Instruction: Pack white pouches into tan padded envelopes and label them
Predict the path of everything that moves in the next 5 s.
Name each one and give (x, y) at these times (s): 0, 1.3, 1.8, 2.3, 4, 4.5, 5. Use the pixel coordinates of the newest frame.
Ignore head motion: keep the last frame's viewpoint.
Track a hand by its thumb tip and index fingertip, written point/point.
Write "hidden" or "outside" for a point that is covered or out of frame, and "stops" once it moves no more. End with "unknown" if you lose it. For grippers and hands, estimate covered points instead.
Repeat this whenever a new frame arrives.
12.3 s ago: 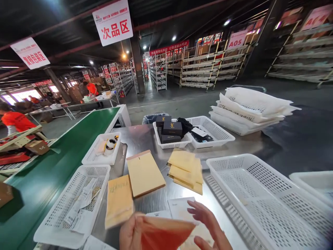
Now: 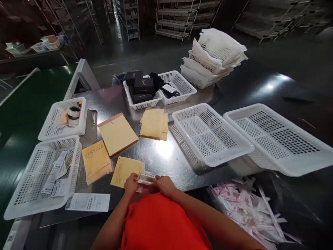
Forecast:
small tan padded envelope: (126, 172) (134, 189) (150, 173) (144, 173) (138, 178) (154, 129) (154, 129)
long white shipping label: (88, 202) (88, 202) (88, 202) (88, 202) (88, 202) (88, 204) (85, 212)
left hand: (137, 180)/(138, 178) (141, 168)/(137, 172) (141, 169)/(143, 169) unknown
right hand: (155, 184)/(153, 183) (151, 192)/(135, 178) (155, 169)/(148, 152) (148, 172)/(156, 174) (146, 176)/(144, 170) unknown

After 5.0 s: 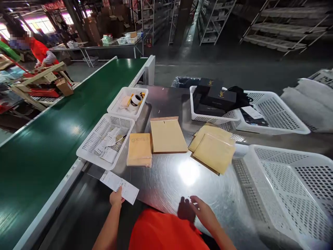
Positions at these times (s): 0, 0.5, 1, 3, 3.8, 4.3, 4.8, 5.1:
long white shipping label: (120, 187) (149, 191) (171, 165) hidden hidden (150, 187) (188, 187) (185, 209)
stack of large tan envelopes: (168, 135) (168, 135) (168, 135) (168, 135) (186, 148) (191, 177) stops
left hand: (123, 182)/(121, 187) (151, 185)/(153, 181) (153, 189)/(153, 189) unknown
right hand: (190, 202)/(189, 201) (157, 172)/(152, 174) (177, 155)/(175, 152) (181, 141)/(183, 140) (195, 158)/(196, 156) (190, 180)/(196, 176) (199, 180)/(199, 186) (194, 191)/(198, 172)

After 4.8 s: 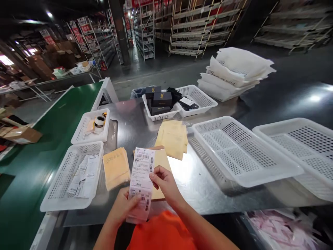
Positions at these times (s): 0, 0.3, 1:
long white shipping label: (142, 183) (140, 203) (108, 242)
left hand: (140, 189)/(143, 186) (144, 191)/(149, 194) (111, 228)/(109, 239)
right hand: (147, 173)/(152, 177) (148, 184)/(149, 166) unknown

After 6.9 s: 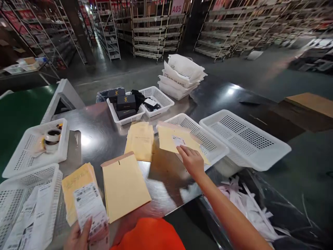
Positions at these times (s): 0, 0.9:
long white shipping label: (92, 214) (117, 223)
small white label piece: (179, 142) (170, 142)
left hand: (93, 217)/(93, 216) (118, 201)/(117, 212)
right hand: (183, 154)/(177, 149) (122, 205)/(120, 208)

